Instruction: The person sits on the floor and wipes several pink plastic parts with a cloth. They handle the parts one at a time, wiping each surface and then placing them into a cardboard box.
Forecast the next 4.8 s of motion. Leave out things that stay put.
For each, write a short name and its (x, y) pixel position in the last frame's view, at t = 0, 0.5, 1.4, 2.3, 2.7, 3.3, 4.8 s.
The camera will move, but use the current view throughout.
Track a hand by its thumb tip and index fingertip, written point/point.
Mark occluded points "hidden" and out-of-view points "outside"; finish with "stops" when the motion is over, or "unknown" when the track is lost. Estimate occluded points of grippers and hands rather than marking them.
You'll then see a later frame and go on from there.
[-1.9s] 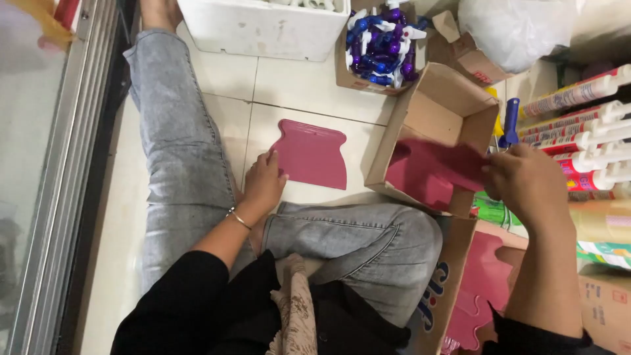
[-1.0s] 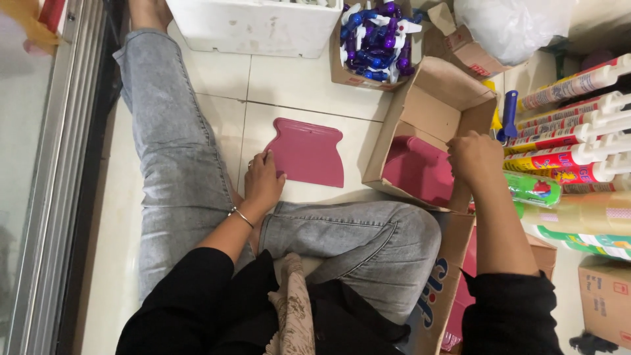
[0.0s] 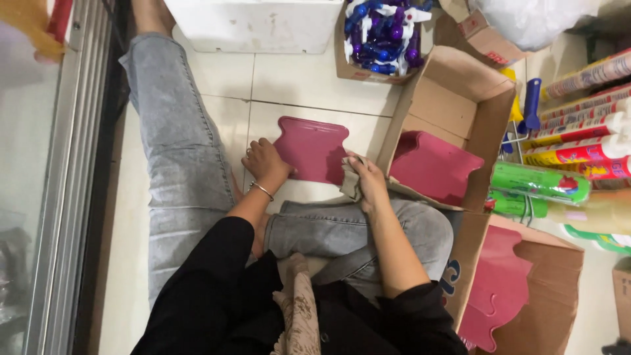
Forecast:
pink plastic scraper: (312, 151) (312, 148) (330, 168) (322, 156) (332, 159) (304, 139) (303, 156)
grey-beige cloth: (351, 178) (356, 162) (314, 142) (317, 163) (310, 161) (341, 161) (326, 195)
left hand: (287, 166)/(267, 149) (315, 164)/(307, 147) (308, 210)/(312, 165) (293, 206)/(289, 156) (300, 201)/(304, 159) (254, 154)/(265, 135) (260, 155)/(278, 149)
right hand: (350, 157)/(349, 152) (369, 143)/(365, 138) (311, 154)/(317, 117) (315, 180)/(319, 148) (303, 176)/(308, 146) (343, 171)/(345, 146) (309, 194)/(309, 173)

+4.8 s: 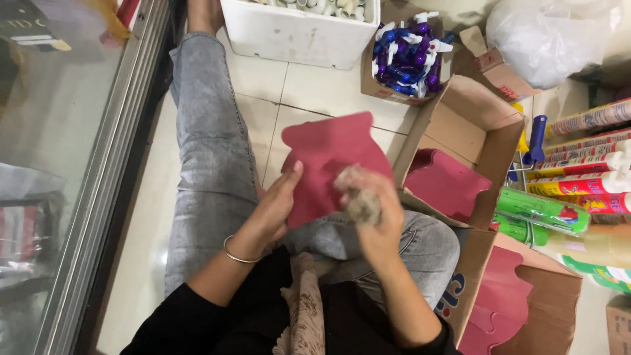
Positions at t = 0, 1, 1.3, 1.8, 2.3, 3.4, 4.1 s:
pink plastic scraper: (333, 166) (353, 187) (353, 191) (343, 183) (338, 154) (333, 162) (405, 225)
grey-beige cloth: (360, 200) (351, 158) (363, 150) (384, 156) (296, 227) (398, 172) hidden
left hand: (304, 158)/(314, 156) (310, 177)/(340, 181) (312, 189)/(340, 191) (303, 178)/(325, 173) (287, 161)/(317, 174) (295, 158)/(316, 157) (333, 185)/(350, 200)
right hand: (344, 197)/(348, 178) (350, 166)/(351, 135) (362, 157)/(365, 133) (386, 163)/(394, 139) (297, 236)/(285, 215) (401, 176)/(401, 160) (435, 216)/(426, 192)

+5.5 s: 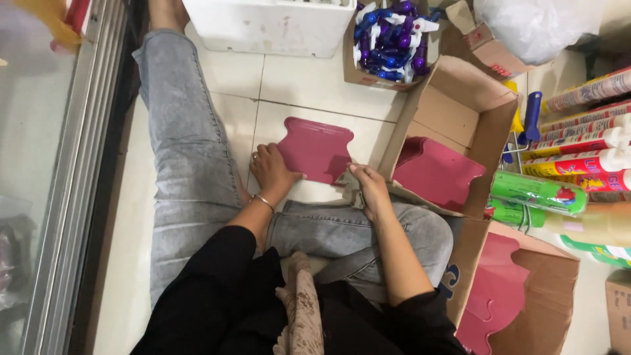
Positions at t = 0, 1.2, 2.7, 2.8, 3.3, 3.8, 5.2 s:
pink plastic scraper: (315, 151) (323, 159) (322, 178) (320, 184) (322, 189) (327, 184) (319, 164)
grey-beige cloth: (350, 183) (348, 185) (301, 156) (319, 148) (329, 145) (270, 171) (387, 184)
left hand: (301, 177)/(275, 151) (298, 178)/(294, 143) (294, 198)/(296, 188) (293, 201)/(301, 188) (292, 203)/(295, 195) (272, 176)/(289, 182) (265, 144)/(300, 147)
right hand: (354, 164)/(352, 165) (349, 166)/(348, 166) (300, 172)/(291, 144) (320, 159)/(317, 127) (330, 154)/(337, 120) (274, 187)/(263, 160) (371, 179)/(373, 172)

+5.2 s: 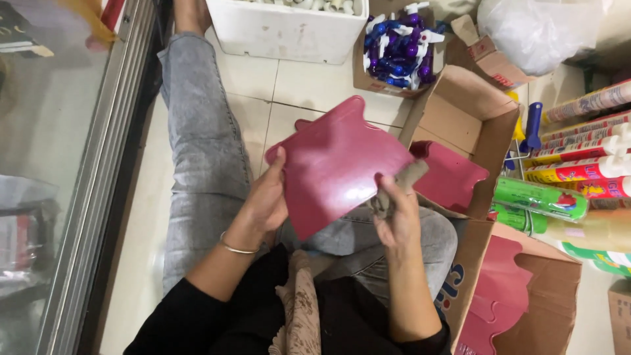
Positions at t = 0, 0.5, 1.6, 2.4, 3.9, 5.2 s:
pink plastic scraper: (335, 166) (331, 168) (350, 193) (330, 160) (451, 177) (447, 178)
pink plastic scraper: (302, 126) (302, 126) (302, 126) (302, 126) (302, 126) (359, 144)
grey-beige cloth: (397, 187) (322, 236) (329, 158) (387, 160) hidden (371, 178)
left hand: (286, 145)/(317, 150) (303, 154)/(320, 171) (299, 179)/(332, 189) (285, 145)/(326, 159) (303, 158)/(297, 150) (309, 173)/(306, 167)
right hand: (382, 182)/(384, 176) (316, 238)/(311, 222) (326, 175)/(321, 151) (386, 176)/(389, 152) (483, 174)/(491, 176) (389, 157)/(375, 154)

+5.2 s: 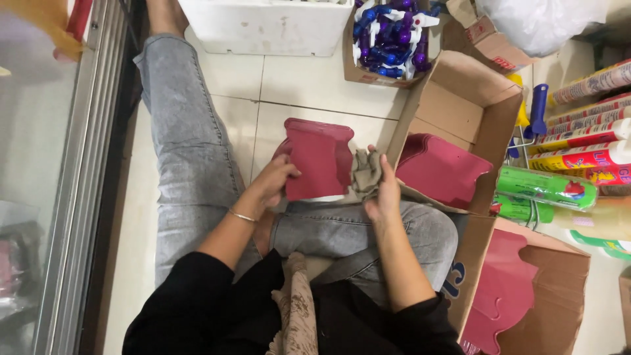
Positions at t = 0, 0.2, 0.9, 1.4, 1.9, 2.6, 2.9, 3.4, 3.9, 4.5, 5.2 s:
pink plastic scraper: (318, 161) (329, 173) (280, 234) (299, 222) (279, 201) (290, 173) (286, 188) (308, 201) (304, 218) (307, 215) (292, 189)
grey-beige cloth: (365, 174) (308, 167) (314, 156) (323, 156) (308, 178) (288, 206) (409, 169) (325, 208) (312, 170) (336, 155) (367, 162)
left hand: (299, 172)/(297, 165) (313, 202)/(316, 155) (306, 219)/(318, 172) (303, 222)/(312, 181) (270, 170)/(290, 182) (262, 155)/(282, 148) (265, 157)/(291, 150) (293, 159)/(325, 161) (287, 172)/(319, 173) (291, 189)/(322, 183) (271, 162)/(311, 168)
right hand: (382, 151)/(368, 148) (305, 182)/(298, 160) (308, 170)/(303, 140) (323, 168)/(318, 140) (269, 230)/(258, 207) (298, 224)/(280, 205) (422, 169)/(426, 147) (318, 210)/(316, 200) (308, 187)/(304, 154) (336, 170)/(331, 140) (363, 176)/(363, 148)

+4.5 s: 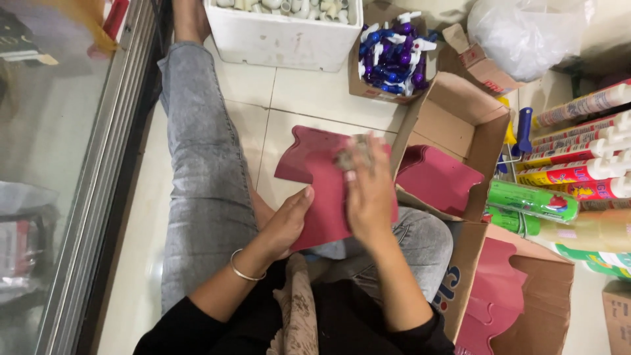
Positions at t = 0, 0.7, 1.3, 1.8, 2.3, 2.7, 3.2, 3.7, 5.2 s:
pink plastic scraper: (341, 195) (329, 173) (322, 161) (397, 232) (441, 183) stops
pink plastic scraper: (301, 153) (301, 153) (301, 153) (301, 153) (301, 153) (301, 153) (301, 153) (338, 130) (360, 181)
grey-beige cloth: (350, 158) (377, 166) (353, 195) hidden hidden hidden (391, 190) (369, 192) (340, 147)
left hand: (309, 187)/(335, 184) (293, 161)/(327, 169) (269, 151)/(300, 160) (358, 206)/(370, 221) (302, 172)/(282, 158) (307, 178)/(286, 159) (312, 184)/(286, 158) (300, 172)/(279, 155) (323, 215)/(325, 176)
right hand: (350, 171)/(346, 144) (373, 179)/(374, 153) (362, 208)/(344, 186) (427, 198)/(422, 199) (478, 184)/(487, 188) (473, 168)/(478, 167) (393, 173)/(390, 160) (369, 174)/(367, 171) (342, 162)/(342, 132)

